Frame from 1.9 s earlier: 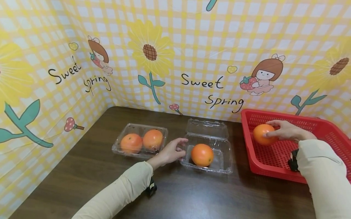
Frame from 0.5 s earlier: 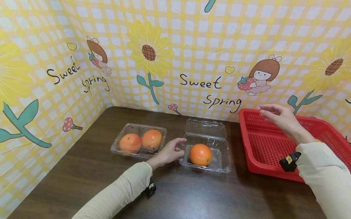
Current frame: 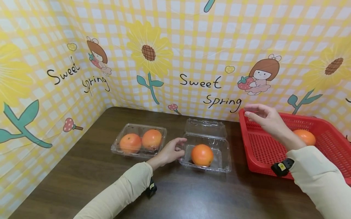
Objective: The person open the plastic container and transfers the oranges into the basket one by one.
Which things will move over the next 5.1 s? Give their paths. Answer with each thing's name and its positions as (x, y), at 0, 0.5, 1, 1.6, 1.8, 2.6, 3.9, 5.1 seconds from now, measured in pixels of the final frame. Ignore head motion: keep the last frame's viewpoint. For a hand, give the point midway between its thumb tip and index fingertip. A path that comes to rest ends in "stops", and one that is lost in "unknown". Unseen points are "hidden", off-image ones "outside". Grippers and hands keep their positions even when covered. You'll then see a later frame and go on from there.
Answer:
right hand: (237, 111) (217, 122) (201, 132) (198, 140) (198, 143) (194, 149) (193, 151) (196, 147)

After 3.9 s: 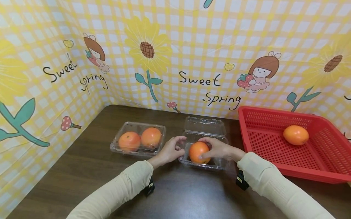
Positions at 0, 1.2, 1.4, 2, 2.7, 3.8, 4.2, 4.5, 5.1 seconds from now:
orange: (200, 153) (202, 150) (204, 147) (212, 136) (225, 122) (259, 112) (266, 110) (268, 113) (269, 116)
right hand: (193, 149) (195, 145) (196, 143) (206, 132) (219, 117) (254, 107) (261, 105) (264, 108) (264, 110)

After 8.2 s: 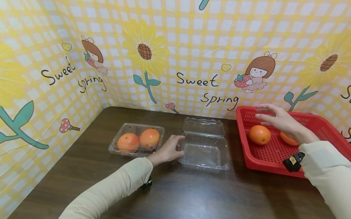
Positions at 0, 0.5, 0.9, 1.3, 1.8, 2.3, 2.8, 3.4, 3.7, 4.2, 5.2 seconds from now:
clear plastic clamshell container: (204, 145) (204, 142) (204, 140) (205, 137) stops
left hand: (178, 144) (179, 136) (179, 131) (178, 123) (166, 114) (149, 116) (131, 120) (119, 130) (113, 133) (111, 138) (112, 141)
right hand: (248, 111) (253, 110) (249, 110) (242, 109) (228, 111) (207, 116) (184, 124) (171, 133) (159, 139) (150, 146) (147, 148)

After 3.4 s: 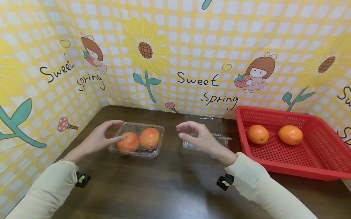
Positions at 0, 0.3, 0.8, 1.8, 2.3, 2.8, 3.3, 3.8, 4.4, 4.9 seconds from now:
left hand: (119, 129) (113, 133) (111, 137) (112, 141) stops
right hand: (172, 132) (161, 139) (150, 145) (148, 147) stops

